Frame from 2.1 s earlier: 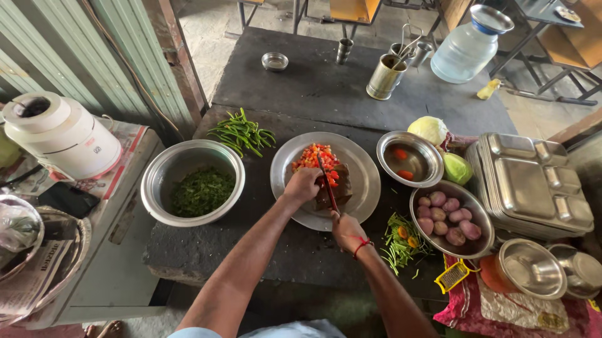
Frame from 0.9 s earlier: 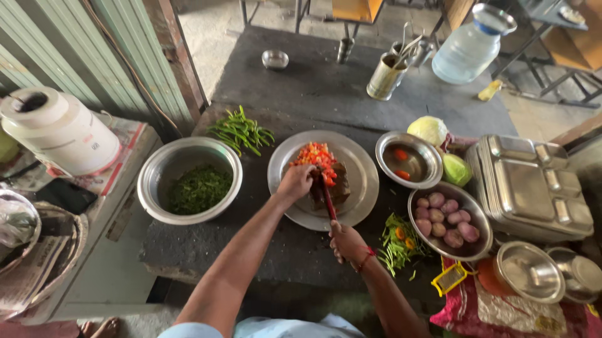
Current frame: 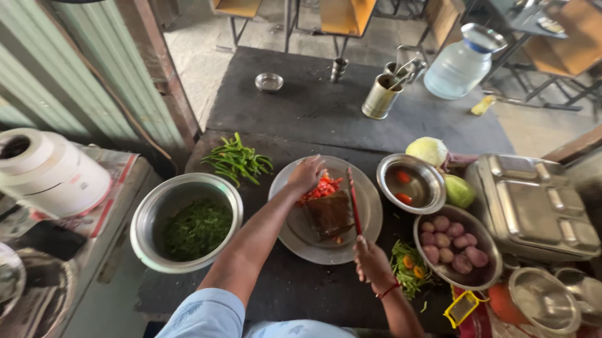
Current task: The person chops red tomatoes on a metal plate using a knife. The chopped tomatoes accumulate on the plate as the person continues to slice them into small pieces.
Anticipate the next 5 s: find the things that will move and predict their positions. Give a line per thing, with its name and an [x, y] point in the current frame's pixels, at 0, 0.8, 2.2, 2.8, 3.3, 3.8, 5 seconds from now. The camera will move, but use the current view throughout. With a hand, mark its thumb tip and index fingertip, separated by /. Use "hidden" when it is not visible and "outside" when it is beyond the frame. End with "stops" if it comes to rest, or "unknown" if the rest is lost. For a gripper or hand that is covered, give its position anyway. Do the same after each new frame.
red-bladed knife: [356, 208] [362, 209] [304, 239] hidden hidden hidden [327, 218]
wooden chopping block: [330, 213] [330, 213] [309, 223] [310, 221] [315, 216] stops
left hand: [329, 167]/[327, 154] [324, 207]/[318, 199] [295, 233]/[295, 226] [272, 246]/[294, 215] [276, 243]/[296, 218] [290, 236]/[303, 219] [300, 227]/[296, 223]
right hand: [360, 238]/[355, 252] [363, 232]/[374, 240] [297, 243]/[300, 257] [316, 240]/[321, 242] [325, 242]/[334, 235] [327, 245]/[335, 242] [326, 243]/[331, 251]

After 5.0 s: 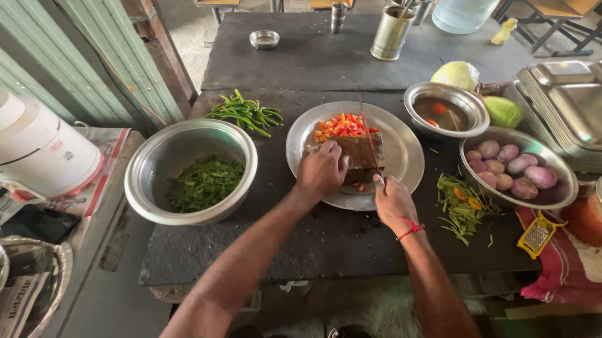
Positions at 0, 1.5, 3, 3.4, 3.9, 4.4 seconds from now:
red-bladed knife: [372, 148] [373, 150] [365, 160] [364, 158] [370, 148] [383, 157]
diced tomato pieces: [342, 127] [350, 131] [356, 134] [359, 131] [344, 124] [344, 124]
left hand: [343, 160]/[336, 156] [342, 150]/[338, 147] [342, 138]/[358, 130] [343, 141]/[354, 131] [341, 146]/[363, 110] [350, 135]/[366, 109]
right hand: [377, 176]/[383, 189] [380, 181]/[374, 195] [373, 177]/[372, 196] [372, 177]/[370, 195] [372, 175]/[373, 188] [381, 186]/[376, 203]

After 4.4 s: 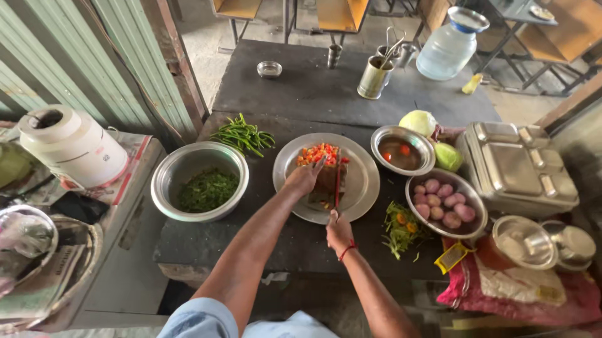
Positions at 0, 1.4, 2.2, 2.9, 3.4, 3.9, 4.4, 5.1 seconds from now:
red-bladed knife: [337, 188] [455, 202] [435, 183] [348, 183] [343, 189] [340, 187] [340, 185] [336, 168]
red tomato: [404, 150] hidden [404, 157] [326, 180] [318, 183] [319, 184] [325, 185] [329, 190]
left hand: [314, 171]/[327, 153] [405, 155]/[412, 150] [417, 149]/[415, 140] [326, 177]/[329, 163] [320, 177]/[322, 164] [321, 185]/[327, 172] [323, 179]/[330, 168] [324, 181]/[334, 173]
right hand: [332, 209]/[328, 220] [442, 213]/[431, 213] [445, 192]/[436, 191] [352, 208]/[342, 220] [343, 212]/[334, 221] [339, 215]/[330, 224] [341, 210]/[336, 223] [338, 191]/[337, 203]

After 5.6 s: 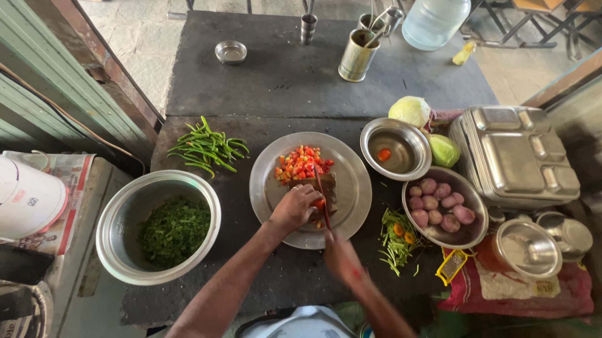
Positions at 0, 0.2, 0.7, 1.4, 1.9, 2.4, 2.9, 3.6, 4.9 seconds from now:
red-bladed knife: [324, 203] [321, 198] hidden hidden [328, 206] [323, 210] [324, 218] [319, 212] [322, 201]
left hand: [315, 211]/[321, 198] [315, 208]/[318, 193] [310, 202]/[309, 185] [305, 201]/[311, 186] [309, 203]/[311, 191] [304, 203]/[312, 189] [310, 204]/[316, 191] [313, 211]/[319, 199] [309, 203]/[312, 188]
right hand: [328, 238]/[328, 238] [322, 227]/[324, 231] [321, 201]/[339, 198] [410, 237]/[417, 239] [339, 238]/[328, 247] [328, 241]/[322, 252] [326, 247]/[326, 256] [327, 237]/[319, 252] [335, 220]/[334, 239]

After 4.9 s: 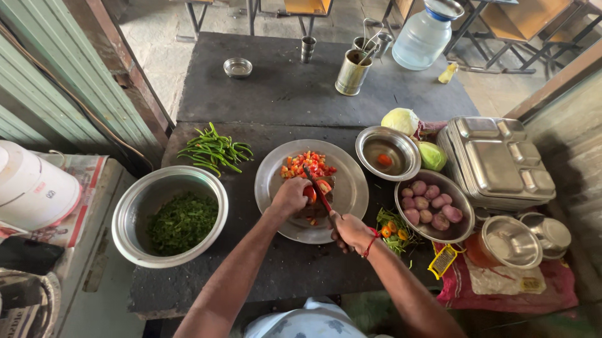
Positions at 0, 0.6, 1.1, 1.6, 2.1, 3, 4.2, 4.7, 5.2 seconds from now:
red-bladed knife: [321, 195] [326, 206] [322, 202] [319, 211] [323, 210] [322, 202] [322, 207] [314, 195] [321, 206]
right hand: [333, 213]/[331, 231] [337, 222]/[344, 246] [334, 222]/[337, 244] [324, 238]/[323, 253] [329, 239]/[328, 254] [335, 217]/[343, 240] [331, 233]/[331, 250] [324, 214]/[334, 237] [332, 227]/[345, 251]

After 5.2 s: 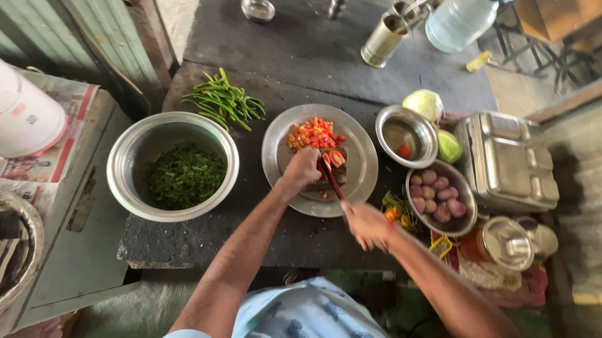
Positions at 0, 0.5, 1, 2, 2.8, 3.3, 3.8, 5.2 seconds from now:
red-bladed knife: [333, 180] [327, 190] [334, 172] [385, 180] [342, 178] [335, 173] [330, 174] [330, 168]
left hand: [317, 169]/[317, 163] [317, 170]/[317, 163] [319, 176]/[317, 142] [329, 170]/[334, 153] [324, 168]/[327, 150] [325, 166]/[325, 152] [319, 162]/[324, 152] [314, 160]/[319, 157]
right hand: [341, 203]/[350, 228] [331, 216]/[333, 232] [337, 207]/[325, 217] [390, 212]/[375, 218] [351, 195]/[348, 207] [339, 196]/[336, 211] [333, 203]/[328, 218] [332, 198]/[326, 213]

